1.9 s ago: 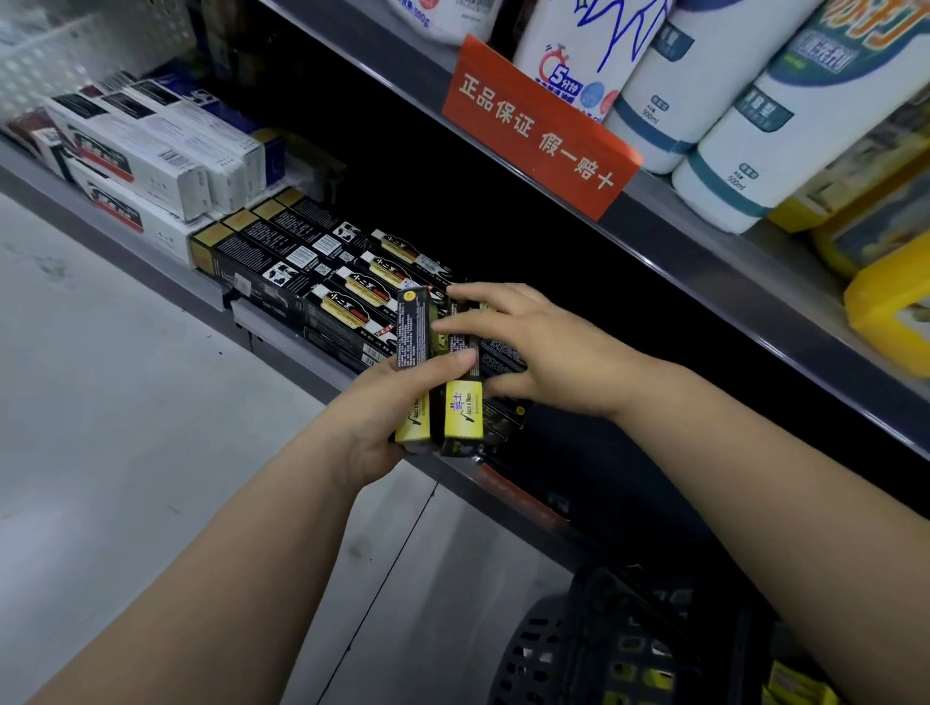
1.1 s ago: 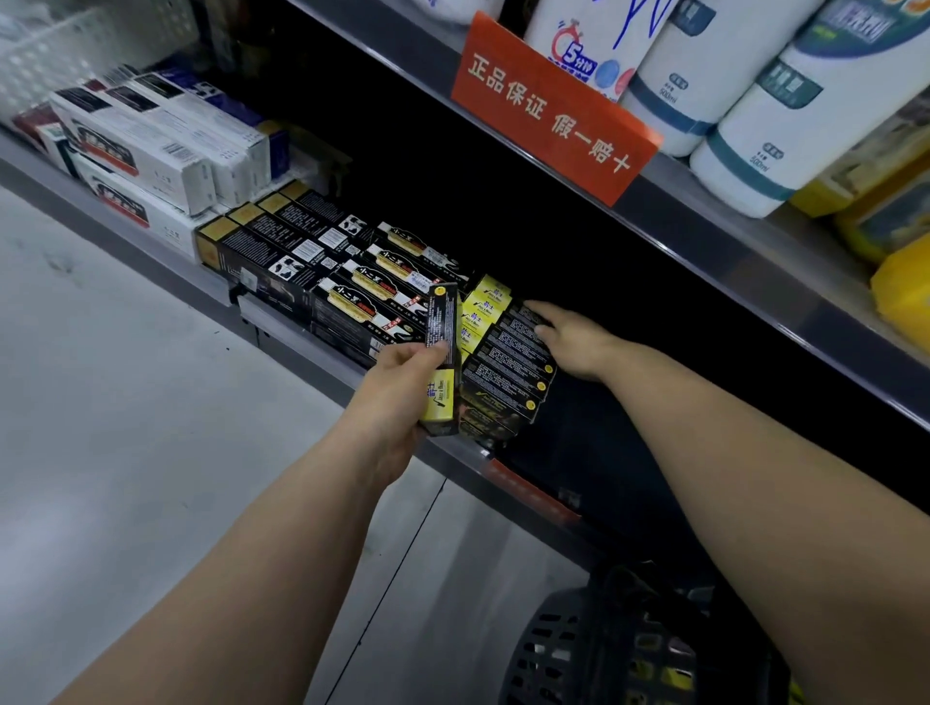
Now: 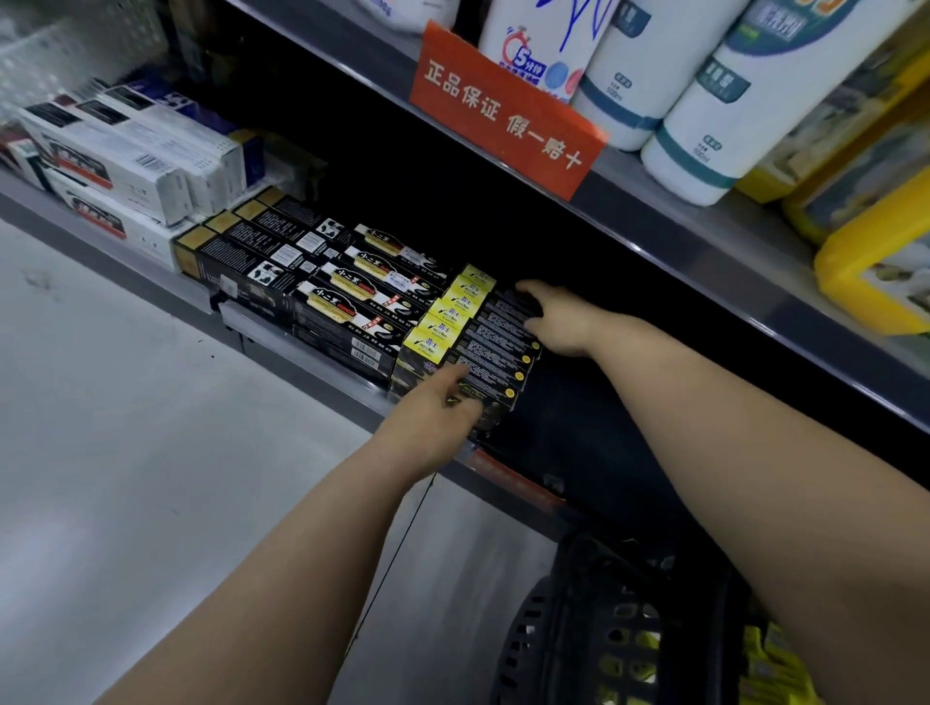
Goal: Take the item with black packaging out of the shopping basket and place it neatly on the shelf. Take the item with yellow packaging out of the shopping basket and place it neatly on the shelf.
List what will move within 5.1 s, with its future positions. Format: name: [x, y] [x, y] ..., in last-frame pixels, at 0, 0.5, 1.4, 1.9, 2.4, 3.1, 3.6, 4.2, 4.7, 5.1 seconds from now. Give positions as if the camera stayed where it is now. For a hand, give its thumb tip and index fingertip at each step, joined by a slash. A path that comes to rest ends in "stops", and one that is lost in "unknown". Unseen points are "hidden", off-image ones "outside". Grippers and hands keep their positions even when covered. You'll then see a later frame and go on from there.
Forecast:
black box with yellow end: hidden hidden hidden hidden outside [635, 372] [542, 271] [512, 282] [517, 292] [517, 292]
left hand: [475, 394]/[472, 355] [708, 506]/[738, 486] outside outside outside [523, 316]/[549, 355] [499, 425]/[500, 369] [493, 421]/[497, 365] [729, 550]/[769, 529] outside
right hand: [521, 319]/[513, 282] [735, 521]/[741, 515] outside outside outside [645, 409]/[651, 372] [575, 284]/[574, 253] [538, 310]/[541, 269] [649, 418]/[644, 406] [813, 703]/outside

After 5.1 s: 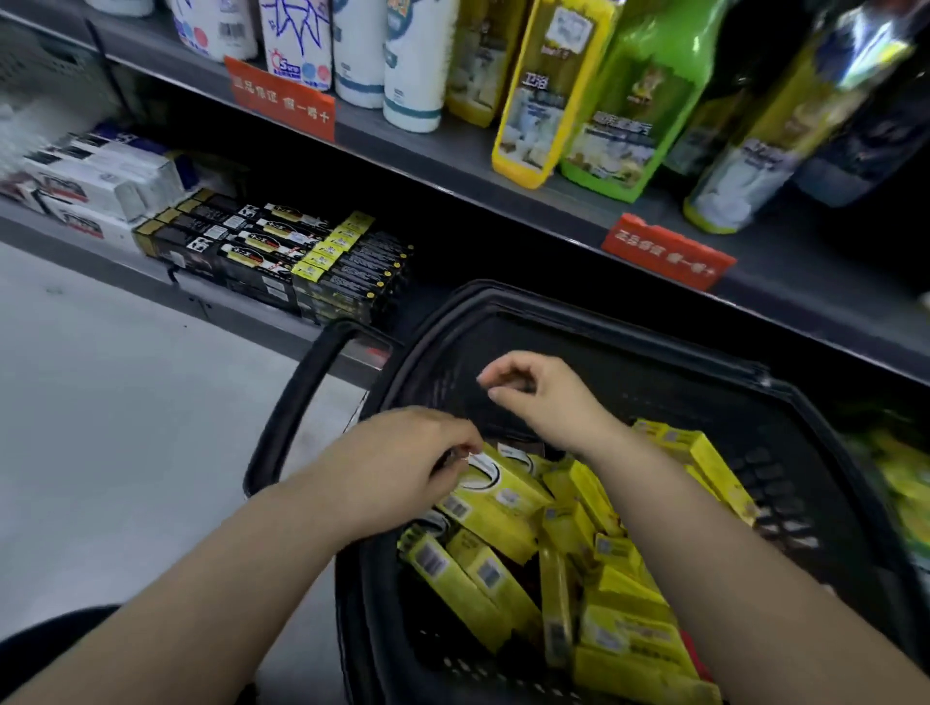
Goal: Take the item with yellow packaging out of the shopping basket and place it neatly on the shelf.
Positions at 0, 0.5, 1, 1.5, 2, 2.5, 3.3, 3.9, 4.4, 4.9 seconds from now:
yellow box with red end: hidden hidden hidden [663, 493] [535, 463] [529, 462] [508, 437] [331, 291] [350, 298] [318, 319]
yellow box with red end: [639, 637] [639, 637] [639, 637] [639, 637] [580, 616] [653, 476] [575, 460] [364, 299] [369, 312] [439, 320]
black plastic shopping basket: [618, 523] [618, 523] [618, 523] [618, 523] [618, 523] [618, 523] [618, 523] [634, 512] stops
left hand: [476, 452]/[494, 439] [588, 606]/[602, 596] [595, 614]/[608, 612] [595, 531]/[590, 460] [561, 438]/[555, 487] [563, 443]/[553, 469] [561, 414]/[556, 435] [384, 307]/[377, 298] [381, 320]/[380, 321] [337, 298]/[331, 326]
right hand: [486, 392]/[478, 385] [670, 589]/[649, 569] [672, 574]/[650, 537] [720, 465]/[735, 439] [608, 638]/[596, 573] [645, 509]/[655, 482] [560, 529]/[573, 453] [403, 326]/[399, 331] [388, 336]/[396, 234] [454, 339]/[470, 313]

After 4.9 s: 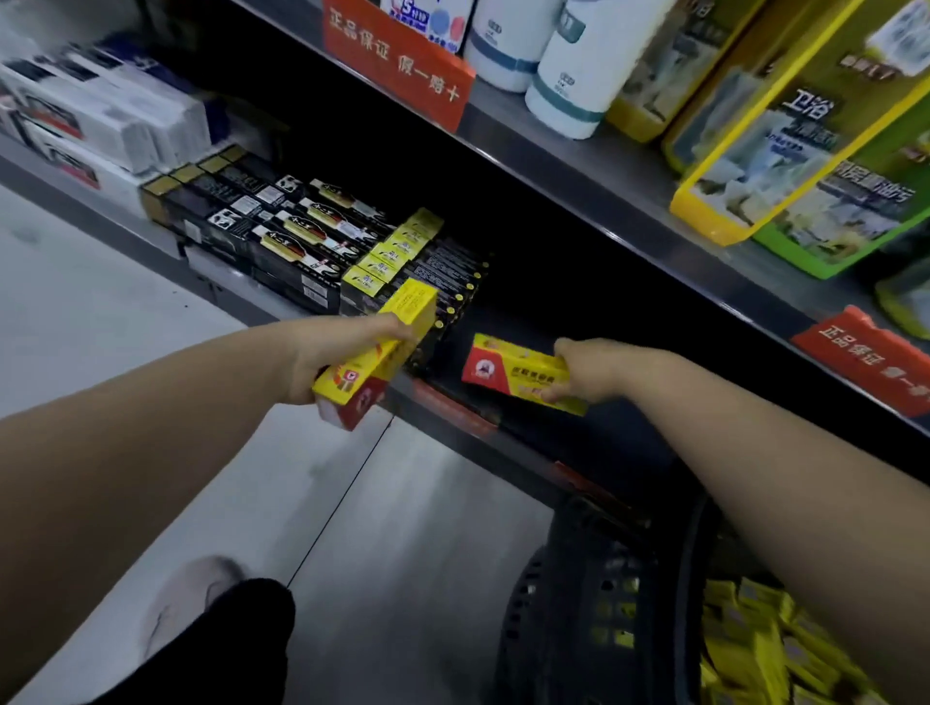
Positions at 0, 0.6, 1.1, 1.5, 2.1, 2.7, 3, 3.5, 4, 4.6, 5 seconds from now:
yellow box with red end: [378, 353] [386, 326] [485, 356] [488, 368] [486, 369] [496, 369] stops
yellow box with red end: [526, 374] [472, 387] [486, 392] stops
yellow box with red end: hidden hidden hidden hidden hidden hidden hidden [923, 666] outside [792, 678] outside
yellow box with red end: hidden hidden hidden hidden hidden hidden hidden hidden hidden [887, 663] outside
left hand: [413, 336]/[395, 368] [390, 336]/[390, 333] [446, 365]/[449, 304] [419, 371]/[433, 358] [423, 372]/[435, 365] [687, 507]/[701, 501] outside outside outside/[899, 663] [833, 654]/[818, 665] outside/[860, 677]
right hand: [539, 399]/[557, 364] [509, 412]/[505, 358] [519, 378]/[511, 344] [493, 389]/[509, 351] [500, 427]/[493, 352] [645, 431]/[624, 381] outside/[839, 659] outside outside [872, 680]/[888, 634] [914, 661]/[866, 672]

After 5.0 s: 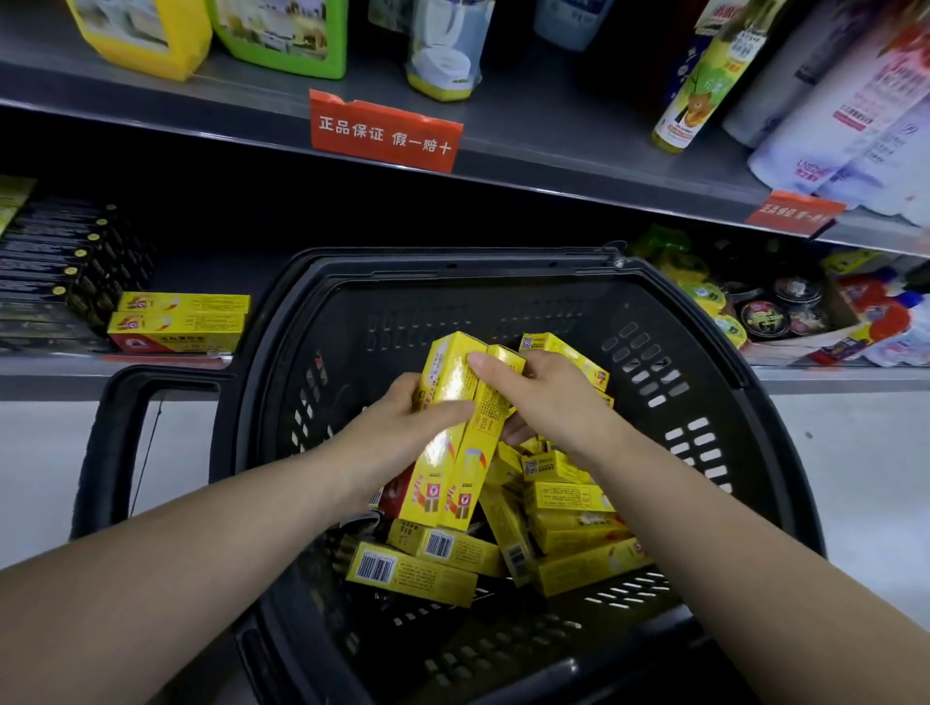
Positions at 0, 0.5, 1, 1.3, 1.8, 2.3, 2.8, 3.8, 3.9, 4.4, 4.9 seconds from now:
yellow box with red end: [437, 429] [418, 426] [417, 387] [344, 369] outside outside outside [26, 296] [22, 294] [49, 297] [195, 243]
yellow box with red end: [481, 436] [460, 432] [462, 383] [401, 365] outside outside [27, 276] [212, 232] [204, 264] [191, 273] [191, 273]
yellow box with red end: hidden [593, 413] [502, 396] [449, 372] [99, 258] [170, 260] [176, 289] [186, 292] stops
left hand: [474, 402]/[458, 387] [468, 419]/[457, 416] [461, 374]/[450, 366] [396, 350]/[410, 360] outside outside [1, 265]/[4, 273] [17, 249]/[25, 273] [7, 248]/[14, 271] [38, 253]/[44, 272] [17, 272]/[28, 265]
right hand: [466, 354]/[488, 381] [589, 440]/[592, 392] [488, 305]/[533, 333] [412, 253]/[423, 294] [156, 202]/[184, 233] [183, 237]/[215, 249] [192, 326]/[216, 294] [203, 218]/[241, 207] [217, 266]/[231, 240] [103, 277]/[7, 173] [198, 249]/[197, 222]

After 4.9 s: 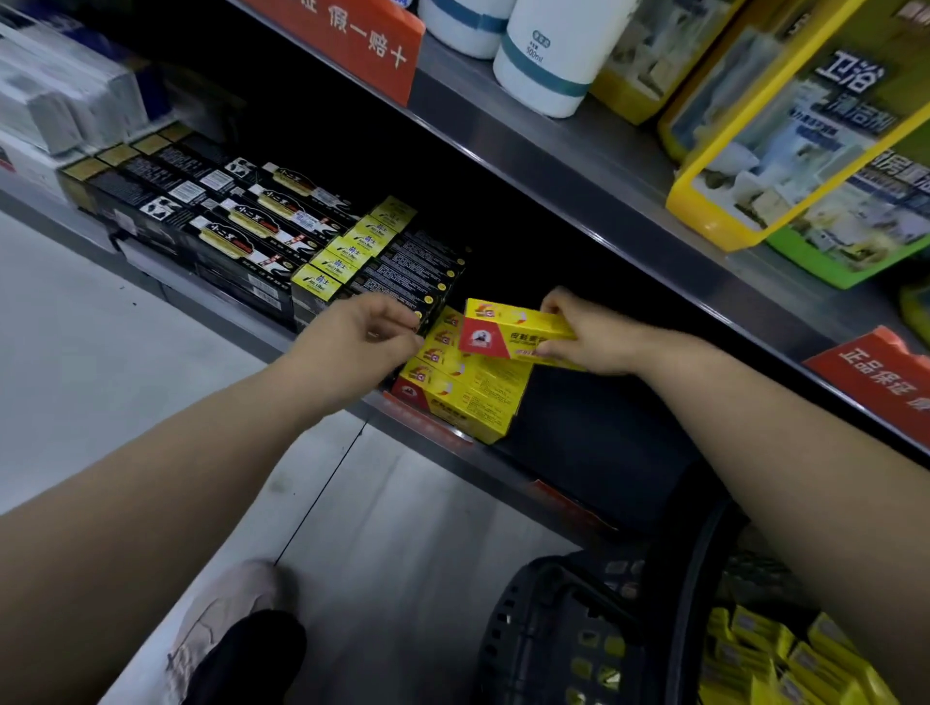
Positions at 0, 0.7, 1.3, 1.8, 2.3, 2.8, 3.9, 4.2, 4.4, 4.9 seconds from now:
yellow box with red end: [523, 334] [490, 327] stops
yellow box with red end: hidden hidden hidden outside outside outside outside outside outside [692, 659]
yellow box with red end: hidden hidden hidden hidden hidden hidden outside outside outside [841, 679]
left hand: [423, 333]/[427, 324] [475, 364]/[483, 358] outside outside outside outside outside outside outside outside/[742, 614]
right hand: [532, 347]/[539, 318] [510, 347]/[517, 314] outside outside outside outside outside outside outside [829, 495]/[752, 492]

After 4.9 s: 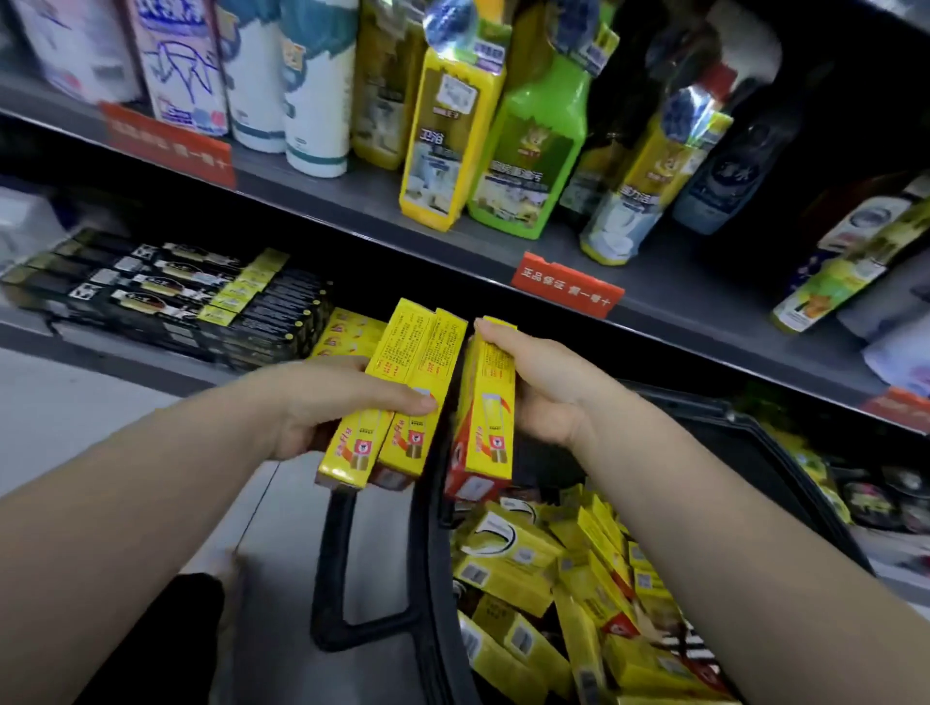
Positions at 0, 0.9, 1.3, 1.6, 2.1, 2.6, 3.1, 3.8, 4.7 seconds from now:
yellow box with red end: [375, 394] [257, 331] [273, 328] [277, 330] [232, 323] [247, 329] [300, 324] [382, 319] [354, 349]
yellow box with red end: [421, 397] [277, 311] [293, 308] [300, 312] [352, 353] [343, 365] [304, 343] [304, 343] [326, 356]
yellow box with red end: [484, 410] hidden hidden [378, 313] stops
left hand: [434, 417]/[432, 393] [295, 324]/[270, 316] [307, 322]/[291, 312] [313, 328]/[306, 320] [252, 289]/[249, 302] [247, 298]/[248, 314] [293, 299]/[292, 324] [294, 367]/[303, 375] [320, 375]/[326, 373]

